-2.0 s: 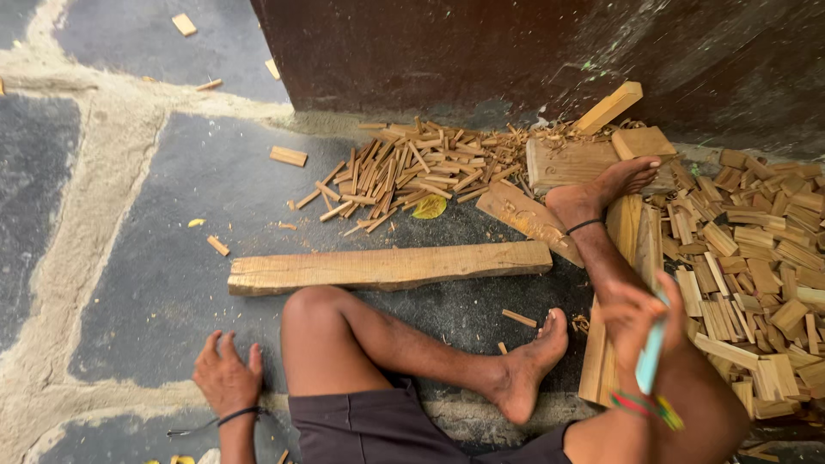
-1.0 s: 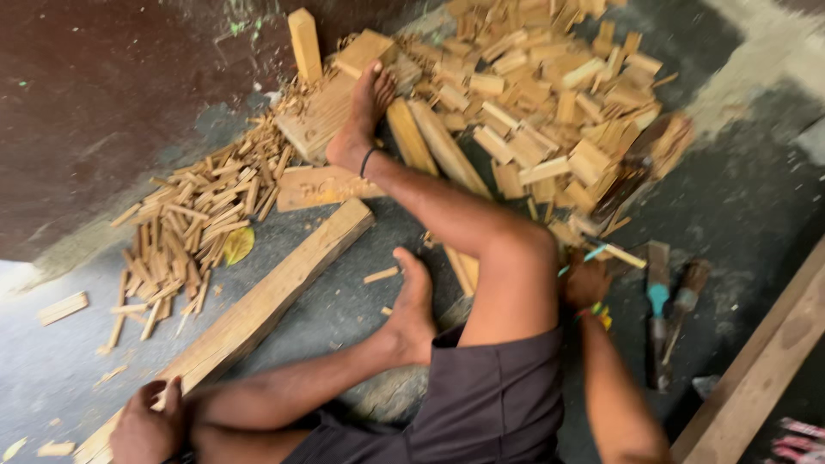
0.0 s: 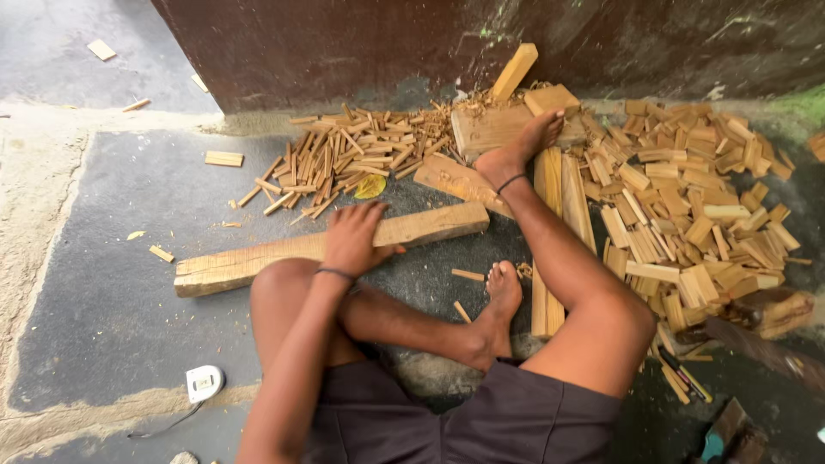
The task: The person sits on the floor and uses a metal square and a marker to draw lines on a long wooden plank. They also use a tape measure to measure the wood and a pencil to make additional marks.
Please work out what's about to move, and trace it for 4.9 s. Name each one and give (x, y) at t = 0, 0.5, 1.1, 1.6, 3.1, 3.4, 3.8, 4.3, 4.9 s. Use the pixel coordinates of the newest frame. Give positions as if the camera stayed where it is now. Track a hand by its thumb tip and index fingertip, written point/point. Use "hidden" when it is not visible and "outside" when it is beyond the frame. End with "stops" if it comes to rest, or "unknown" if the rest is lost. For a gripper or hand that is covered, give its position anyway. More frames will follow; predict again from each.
long wooden plank: (329, 247) (311, 242) (298, 254) (308, 250) stops
metal try square: hidden (573, 264) (498, 261) (477, 277) (412, 244) (415, 242) (416, 258) stops
light blue pen: (681, 356) (630, 262) (517, 239) (488, 250) (437, 295) (438, 288) (480, 277) (465, 233) (460, 236)
left hand: (401, 252)/(383, 207) (362, 257)/(347, 212) (346, 280)/(336, 234) (443, 277)/(425, 215) (384, 223)/(379, 213) (394, 239)/(392, 212) (389, 232)/(395, 221) stops
right hand: (559, 113)/(567, 126) (546, 191)/(572, 160) (493, 227)/(492, 214) (465, 239)/(470, 230) (502, 156)/(549, 113) (457, 229)/(478, 226) (469, 255)/(469, 260) (451, 226)/(462, 212) (446, 227)/(453, 221)

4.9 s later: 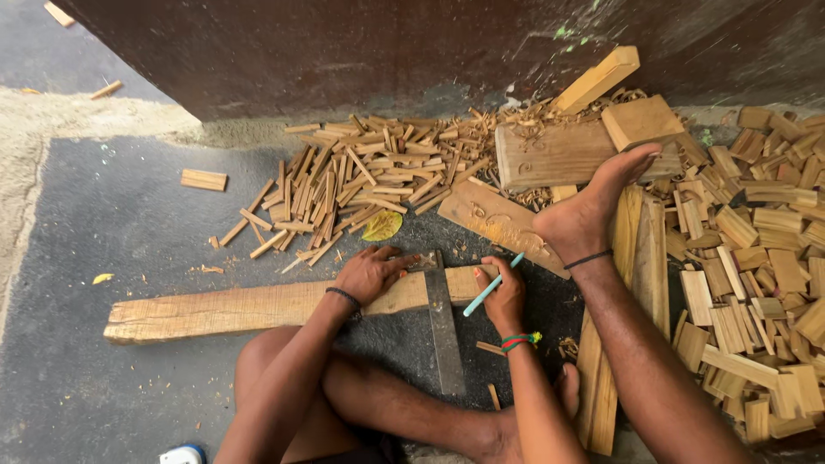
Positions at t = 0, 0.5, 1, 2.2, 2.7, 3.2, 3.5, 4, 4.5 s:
light blue pen: (494, 285) (497, 287) (497, 289) (500, 290) (503, 292) (569, 298) (539, 300) (499, 295) (500, 293)
right hand: (477, 271)/(486, 263) (477, 270)/(487, 263) (479, 272)/(488, 265) (478, 275)/(487, 268) (479, 276)/(488, 268) (574, 279)/(545, 257) (509, 271)/(492, 274) (464, 280)/(464, 271) (465, 280)/(464, 275)

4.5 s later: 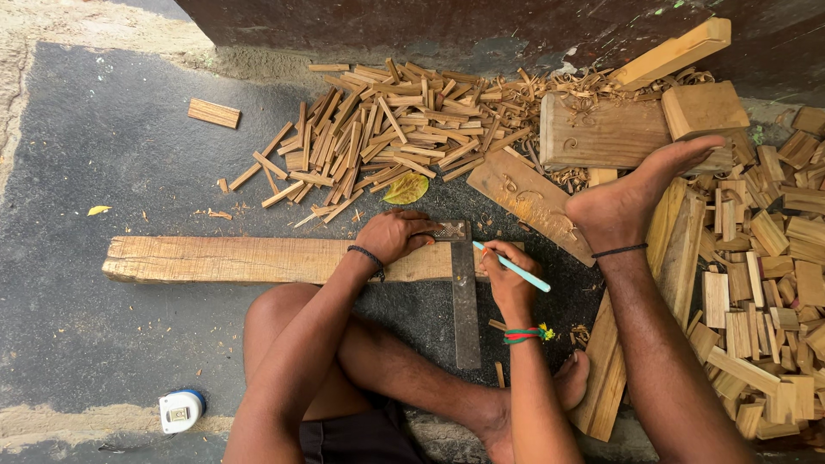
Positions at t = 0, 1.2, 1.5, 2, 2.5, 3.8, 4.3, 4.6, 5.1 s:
metal try square: (464, 280) (465, 285) (466, 285) (464, 281) (467, 283) (477, 281) (483, 288) stops
light blue pen: (512, 266) (549, 286) (525, 267) (524, 279) (557, 309) (526, 293) stops
right hand: (487, 251)/(486, 245) (518, 267)/(515, 262) (506, 250)/(499, 243) (510, 259)/(514, 244) (603, 188)/(717, 151) (628, 188)/(749, 150) (755, 136)/(758, 143) (750, 137)/(751, 136) (734, 120)/(731, 130)

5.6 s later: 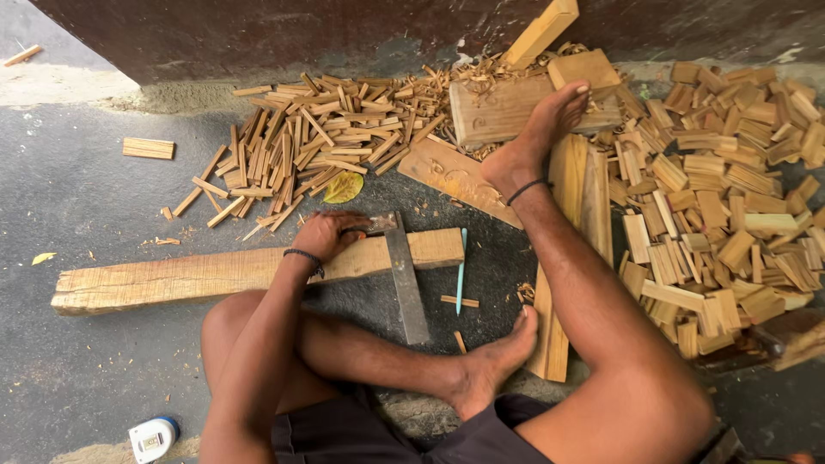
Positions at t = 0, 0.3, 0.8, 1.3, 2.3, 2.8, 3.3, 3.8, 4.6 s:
metal try square: (404, 266) (404, 269) (383, 285) stops
black and yellow marker: (752, 452) (768, 461) (450, 352) (472, 389) (494, 342) (506, 318) (486, 327) (475, 335) (456, 300)
left hand: (359, 238)/(365, 226) (369, 245)/(375, 221) (446, 375)/(436, 354) (466, 406)/(457, 386) (437, 389)/(440, 402) (424, 352)/(426, 373) (435, 374)/(435, 394) (428, 372)/(435, 395) (427, 353)/(436, 379)
right hand: (576, 88)/(585, 99) (580, 102)/(589, 104) (505, 160)/(589, 112) (509, 147)/(601, 95) (497, 155)/(589, 111) (500, 167)/(582, 121) (497, 161)/(575, 118) stops

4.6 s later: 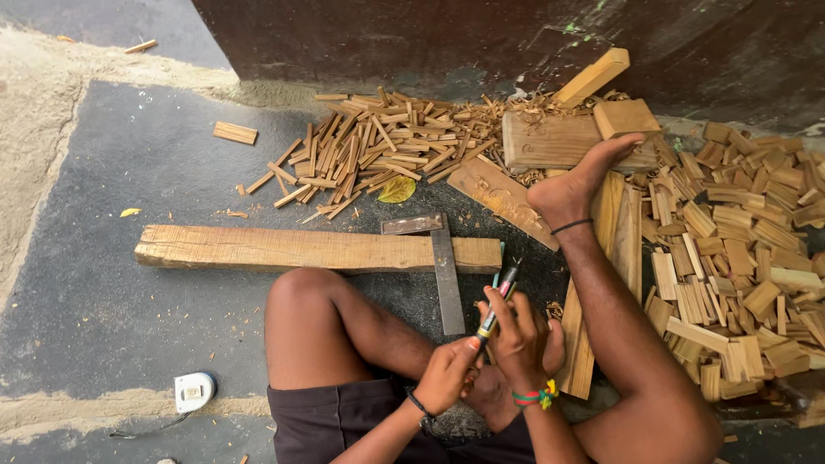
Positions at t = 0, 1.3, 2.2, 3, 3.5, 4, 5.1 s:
black and yellow marker: (496, 304) (482, 261) (487, 257) (525, 258) (510, 255) (496, 257) (496, 256)
left hand: (472, 342)/(477, 369) (427, 221)/(428, 215) (425, 234)/(435, 220) (428, 237)/(434, 222) stops
right hand: (554, 178)/(637, 143) (546, 161)/(627, 129) (462, 264)/(477, 238) (512, 242)/(521, 229) (490, 240)/(484, 242) (475, 245)/(475, 240) (474, 248)/(473, 244)

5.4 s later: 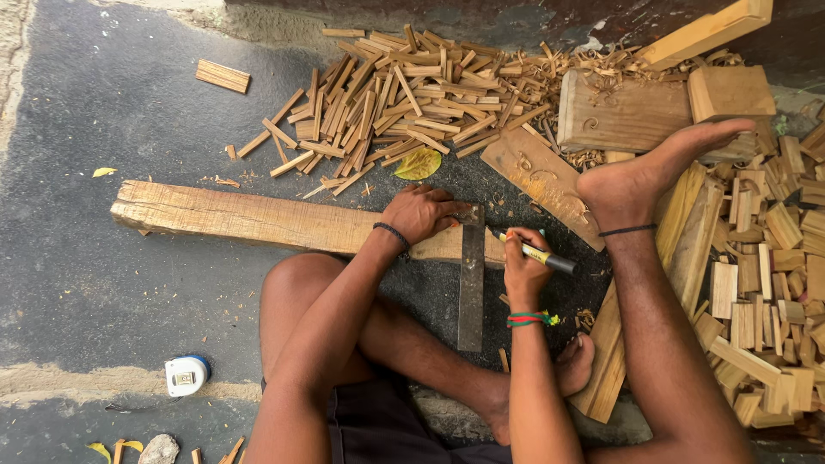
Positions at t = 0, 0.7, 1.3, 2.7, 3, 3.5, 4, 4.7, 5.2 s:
black and yellow marker: (534, 253) (533, 251) (530, 252) (531, 255) (529, 256) (530, 269) (530, 273) (581, 294) (598, 279)
right hand: (510, 237)/(510, 233) (508, 234)/(508, 231) (507, 236)/(507, 231) (505, 238)/(507, 232) (504, 239)/(506, 234) (506, 252)/(508, 249) (504, 257)/(507, 254) (553, 268)/(562, 259) (586, 258)/(595, 245)

